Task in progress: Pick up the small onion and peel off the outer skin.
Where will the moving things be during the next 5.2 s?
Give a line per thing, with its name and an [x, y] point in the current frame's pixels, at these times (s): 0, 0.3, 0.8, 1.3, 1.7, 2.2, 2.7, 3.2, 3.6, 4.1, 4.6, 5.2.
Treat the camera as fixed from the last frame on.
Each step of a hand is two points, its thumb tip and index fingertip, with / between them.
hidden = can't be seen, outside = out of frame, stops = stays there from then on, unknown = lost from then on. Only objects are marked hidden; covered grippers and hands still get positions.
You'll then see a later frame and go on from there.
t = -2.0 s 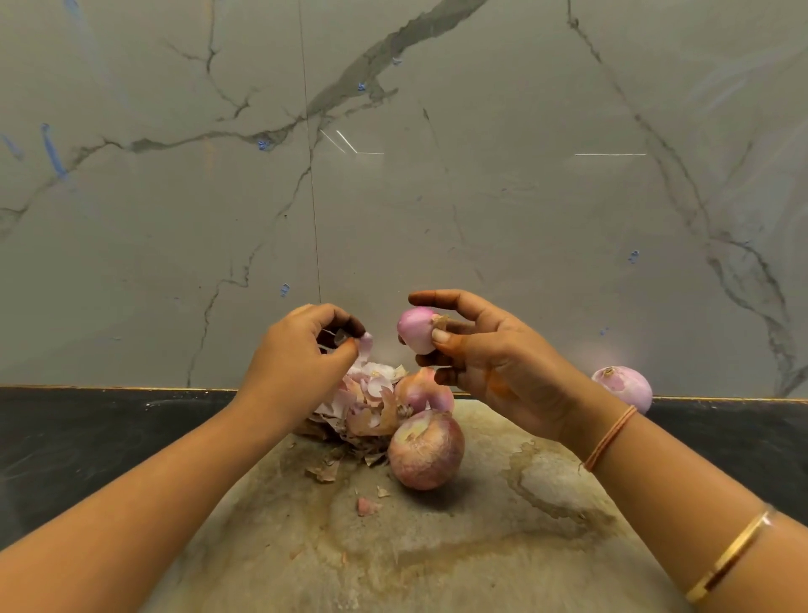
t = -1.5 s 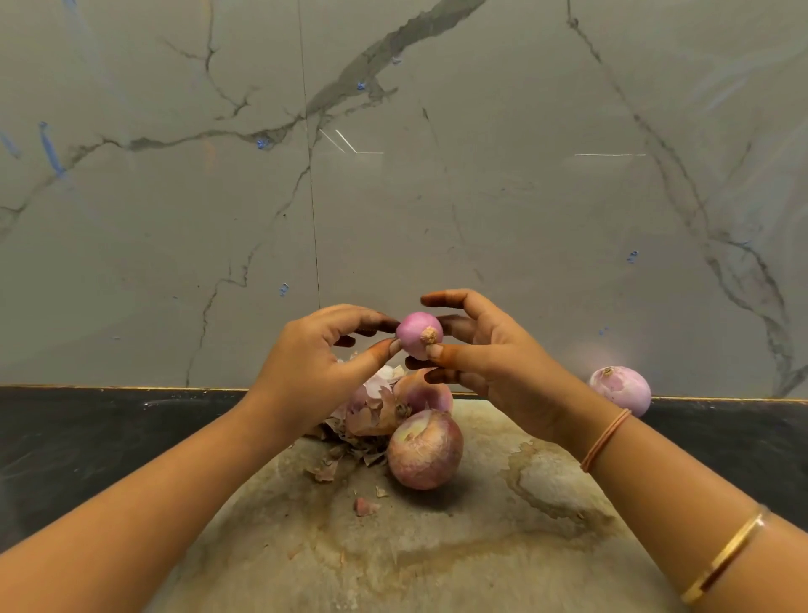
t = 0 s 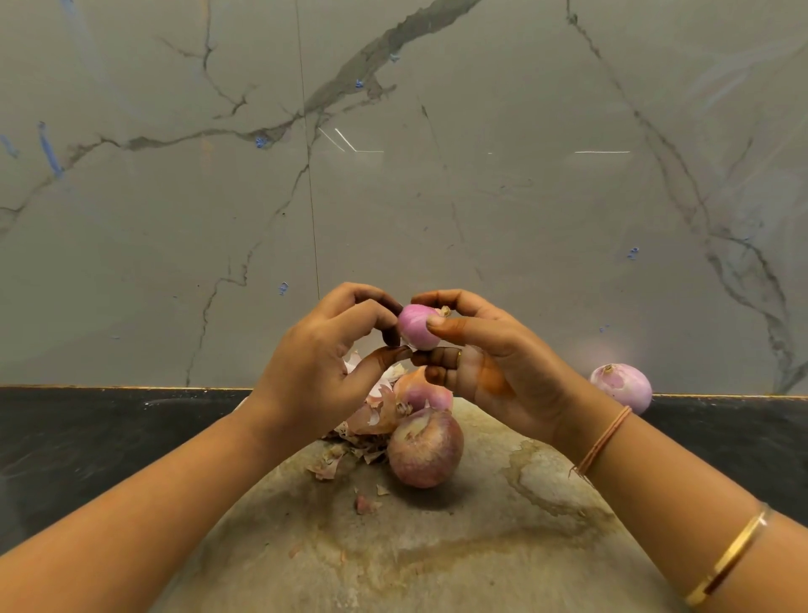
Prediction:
small purple onion: [419, 326] [428, 317] [423, 328] [418, 334] [425, 332] [419, 350] [407, 351] [426, 328] [418, 344] stops
left hand: [399, 346]/[402, 334] [404, 335]/[396, 326] [408, 344]/[416, 308] [393, 335]/[403, 321] [382, 337]/[397, 325] [405, 338]/[417, 316] [385, 334]/[401, 327] [376, 321]/[390, 317] [406, 347]/[420, 326] [367, 330]/[378, 332] [381, 343]/[400, 342] [393, 330]/[403, 330]
right hand: [418, 330]/[402, 304] [432, 329]/[413, 295] [430, 325]/[403, 304] [417, 330]/[394, 322] [423, 342]/[403, 313] [401, 365]/[396, 329] [384, 362]/[392, 332] [435, 313]/[401, 317] [402, 360]/[392, 318] [403, 367]/[389, 321] [403, 357]/[399, 316] [392, 362]/[407, 327]

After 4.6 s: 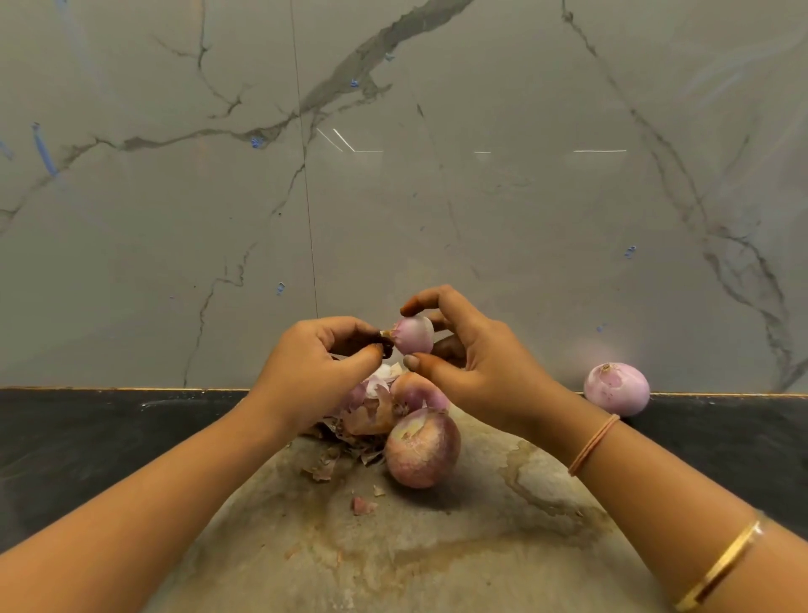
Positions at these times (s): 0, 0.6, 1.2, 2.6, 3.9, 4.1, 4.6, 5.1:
left hand: [378, 343]/[396, 342] [389, 330]/[399, 329] [380, 328]/[386, 334] [382, 315]/[389, 306] [396, 322]/[398, 311] [384, 320]/[389, 314] [383, 320]/[388, 317] [393, 320]/[386, 312]
right hand: [399, 357]/[395, 315] [388, 362]/[403, 327] [375, 365]/[393, 321] [417, 307]/[382, 328] [405, 333]/[404, 309] [394, 334]/[399, 311] [419, 322]/[388, 334] [422, 321]/[400, 308]

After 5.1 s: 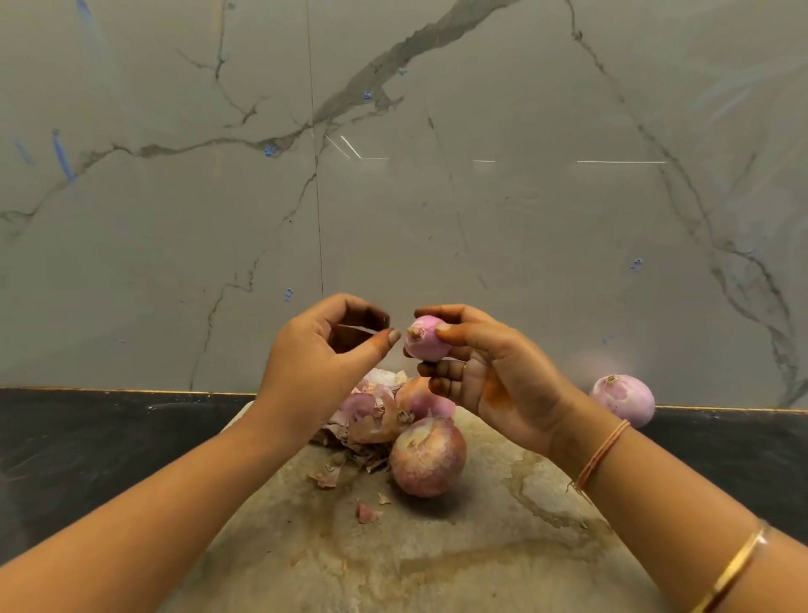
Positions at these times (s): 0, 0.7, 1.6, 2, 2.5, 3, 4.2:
small purple onion: [428, 337] [419, 342] [430, 331] [429, 335] [419, 344] [422, 351] [414, 359]
left hand: [402, 329]/[395, 321] [398, 355]/[399, 361] [377, 332]/[398, 348] [400, 342]/[408, 346] [390, 341]/[404, 336] [352, 314]/[363, 314] [393, 352]/[397, 354]
right hand: [430, 330]/[408, 316] [396, 348]/[400, 319] [438, 322]/[405, 311] [423, 336]/[411, 310] [411, 357]/[404, 308] [436, 349]/[389, 336] [401, 384]/[396, 341]

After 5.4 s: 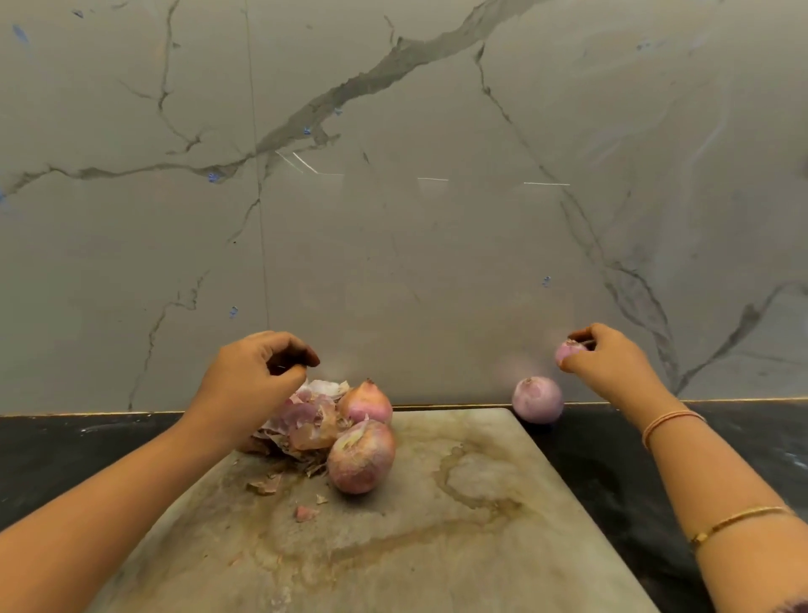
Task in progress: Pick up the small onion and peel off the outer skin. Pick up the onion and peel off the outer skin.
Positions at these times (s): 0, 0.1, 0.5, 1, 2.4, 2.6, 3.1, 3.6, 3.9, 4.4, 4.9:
small purple onion: [571, 354] [581, 381] [571, 398] stops
large reddish-brown onion: [361, 458] [361, 458] [361, 458] [361, 458] [369, 342] [368, 340] [369, 348] [367, 357] [362, 358] [354, 360] [346, 363]
left hand: [301, 366]/[321, 362] [300, 367]/[320, 364] [301, 366]/[321, 364] [294, 349]/[301, 329] [346, 354]/[350, 324] [343, 350]/[348, 326] [344, 356]/[351, 340] [352, 361]/[354, 342] [343, 359]/[346, 351] [330, 358]/[338, 352] [294, 331]/[302, 329]
right hand: [559, 354]/[563, 341] [583, 383]/[586, 380] [559, 396]/[564, 387] [526, 326]/[518, 301] [390, 329]/[347, 322] [391, 323]/[348, 314] [340, 378]/[365, 312] [349, 375]/[356, 319] [339, 384]/[354, 308] [329, 385]/[347, 312] [337, 390]/[351, 315]

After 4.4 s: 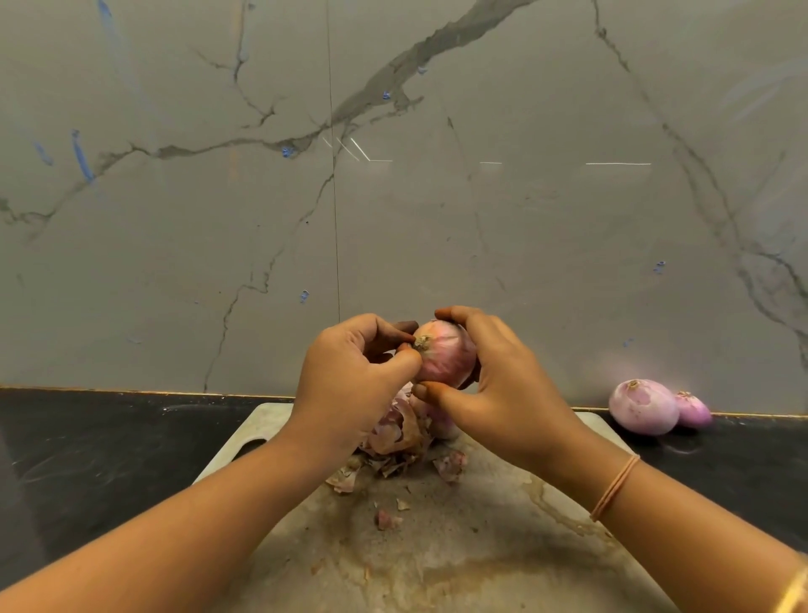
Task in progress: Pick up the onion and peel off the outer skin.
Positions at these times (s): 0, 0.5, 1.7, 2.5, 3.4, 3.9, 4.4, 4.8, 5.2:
large reddish-brown onion: [443, 354] [436, 357] [451, 346] [444, 363] [386, 475] [386, 475] [360, 531] [463, 313] [452, 336]
left hand: [410, 350]/[423, 343] [370, 318]/[379, 317] [430, 370]/[431, 361] [431, 357]/[432, 310] [398, 345]/[411, 346] [400, 359]/[399, 369] [370, 343]/[369, 338] [348, 345]/[386, 332] [455, 373]/[434, 296]
right hand: [411, 379]/[429, 299] [422, 386]/[437, 302] [437, 352]/[439, 307] [438, 381]/[443, 329] [431, 378]/[427, 327] [388, 397]/[386, 350] [317, 576]/[319, 490] [461, 303]/[435, 281] [464, 318]/[435, 308]

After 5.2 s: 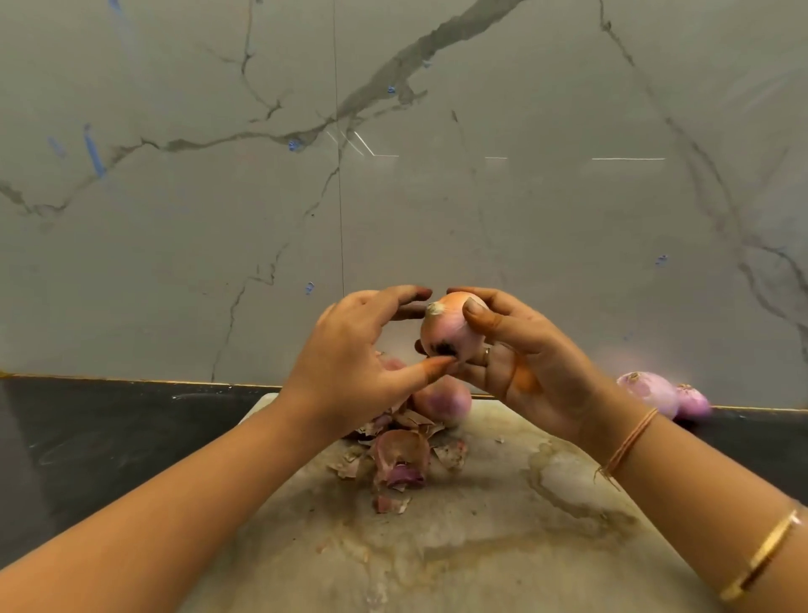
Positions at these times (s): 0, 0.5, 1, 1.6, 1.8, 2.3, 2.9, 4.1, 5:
large reddish-brown onion: [454, 327] [448, 334] [443, 330] [444, 338] [444, 333] [443, 322] [438, 329] [464, 337] [455, 323]
left hand: [456, 361]/[437, 287] [439, 358]/[424, 308] [412, 320]/[427, 305] [419, 325]/[428, 324] [423, 323]/[430, 321] [418, 310]/[427, 304] [401, 298]/[410, 290] [444, 360]/[444, 339] [428, 329]/[427, 301]
right hand: [466, 308]/[438, 299] [424, 342]/[442, 280] [406, 347]/[437, 271] [408, 354]/[431, 285] [414, 350]/[436, 283] [415, 339]/[440, 274] [420, 351]/[438, 291] [474, 328]/[433, 312] [467, 314]/[447, 315]

